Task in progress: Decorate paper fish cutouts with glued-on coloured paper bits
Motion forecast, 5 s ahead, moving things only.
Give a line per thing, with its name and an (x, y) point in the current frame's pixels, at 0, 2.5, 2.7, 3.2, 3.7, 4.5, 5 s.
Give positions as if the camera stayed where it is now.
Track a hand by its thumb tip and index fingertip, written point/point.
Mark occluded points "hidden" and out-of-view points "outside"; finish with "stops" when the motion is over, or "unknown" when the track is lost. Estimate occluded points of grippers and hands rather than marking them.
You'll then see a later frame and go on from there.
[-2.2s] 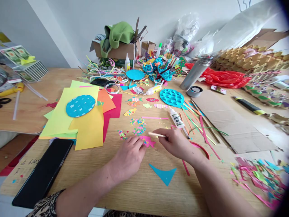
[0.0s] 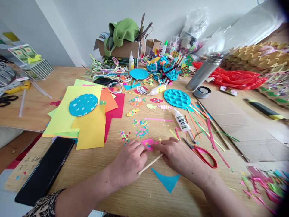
thin wooden stick: (153, 162) (190, 124) (180, 121) (171, 115) (164, 117) (171, 118) (173, 117)
right hand: (162, 150)/(157, 152) (171, 126)/(164, 131) (164, 123)/(159, 129) (157, 119)/(154, 124) (153, 122)/(151, 128) (156, 124)/(154, 128) (158, 122)/(154, 126)

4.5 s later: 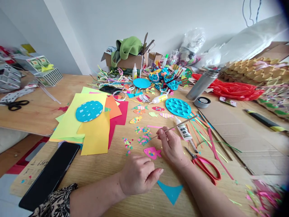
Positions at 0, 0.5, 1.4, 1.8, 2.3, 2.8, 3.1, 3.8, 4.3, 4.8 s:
thin wooden stick: (173, 127) (175, 126) (166, 118) (163, 118) (168, 118) (161, 118) (169, 116) (181, 139) (177, 139) (178, 139)
left hand: (160, 169)/(151, 177) (155, 159)/(154, 163) (149, 152)/(152, 144) (149, 150)/(151, 140) (147, 147)/(148, 134) (147, 147)/(149, 137) (147, 147)/(150, 139) (154, 169)/(159, 162) (153, 167)/(158, 158) (152, 167)/(157, 161)
right hand: (159, 132)/(157, 136) (161, 130)/(157, 134) (155, 123)/(153, 127) (153, 122)/(152, 128) (156, 122)/(155, 127) (153, 121)/(153, 128) (157, 119)/(155, 126) (164, 142)/(163, 151) stops

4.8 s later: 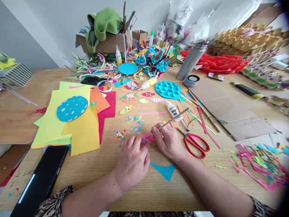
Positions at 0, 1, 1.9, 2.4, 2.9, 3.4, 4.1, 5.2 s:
thin wooden stick: (168, 122) (168, 123) (169, 122) (172, 122) (172, 122) (171, 122) (170, 122) (183, 116)
right hand: (154, 128)/(154, 137) (153, 129)/(153, 137) (154, 128)/(153, 137) (156, 127)/(155, 133) (156, 128)/(154, 134) (156, 127)/(154, 135) (156, 128)/(154, 135) (165, 120)/(160, 127)

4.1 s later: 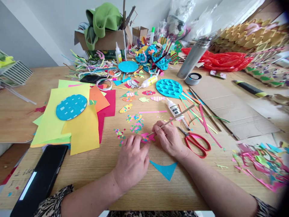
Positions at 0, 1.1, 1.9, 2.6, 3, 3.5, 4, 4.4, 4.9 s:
thin wooden stick: (171, 121) (184, 115) (144, 127) (151, 150) (150, 151) (150, 150) (150, 147) (150, 147) (146, 138)
right hand: (156, 127)/(154, 134) (166, 119)/(161, 127) (150, 131)/(152, 135) (156, 141)/(148, 141) (156, 140)/(147, 142) (156, 140)/(147, 141) (154, 138)/(148, 139) (157, 139)/(148, 140) (152, 134)/(148, 134)

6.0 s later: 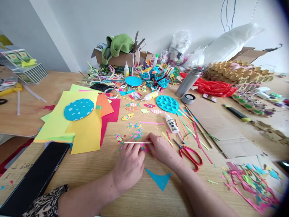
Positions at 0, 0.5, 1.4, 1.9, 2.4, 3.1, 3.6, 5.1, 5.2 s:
thin wooden stick: (141, 143) (151, 134) (160, 133) (150, 138) (149, 139) (148, 141) stops
pink paper fish cutout: (144, 146) (145, 142) (140, 141) (139, 140) (139, 141) (140, 142) (140, 143) stops
left hand: (139, 159)/(143, 157) (136, 146)/(139, 140) (143, 140)/(142, 145) (142, 140)/(142, 144) (143, 141)/(144, 145) (145, 145)/(145, 146) (148, 146)/(146, 148) stops
right hand: (151, 142)/(147, 142) (150, 139)/(151, 143) (146, 139)/(146, 144) (143, 143)/(143, 146) (144, 144)/(143, 146) (144, 146)/(144, 148) (146, 147)/(146, 149) (145, 147)/(146, 152) (144, 147)/(146, 153)

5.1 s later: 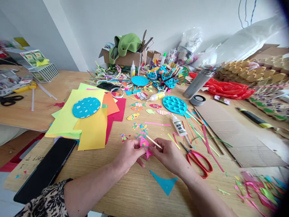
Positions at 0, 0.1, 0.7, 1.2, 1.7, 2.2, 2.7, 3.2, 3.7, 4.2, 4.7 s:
pink paper fish cutout: (144, 145) (145, 145) (146, 147) (146, 148) (146, 149) stops
left hand: (152, 149)/(150, 149) (152, 149)/(150, 150) (150, 151)/(150, 151) (149, 152)/(150, 151) (149, 152)/(151, 152) (149, 153)/(151, 152) (149, 154)/(151, 153) stops

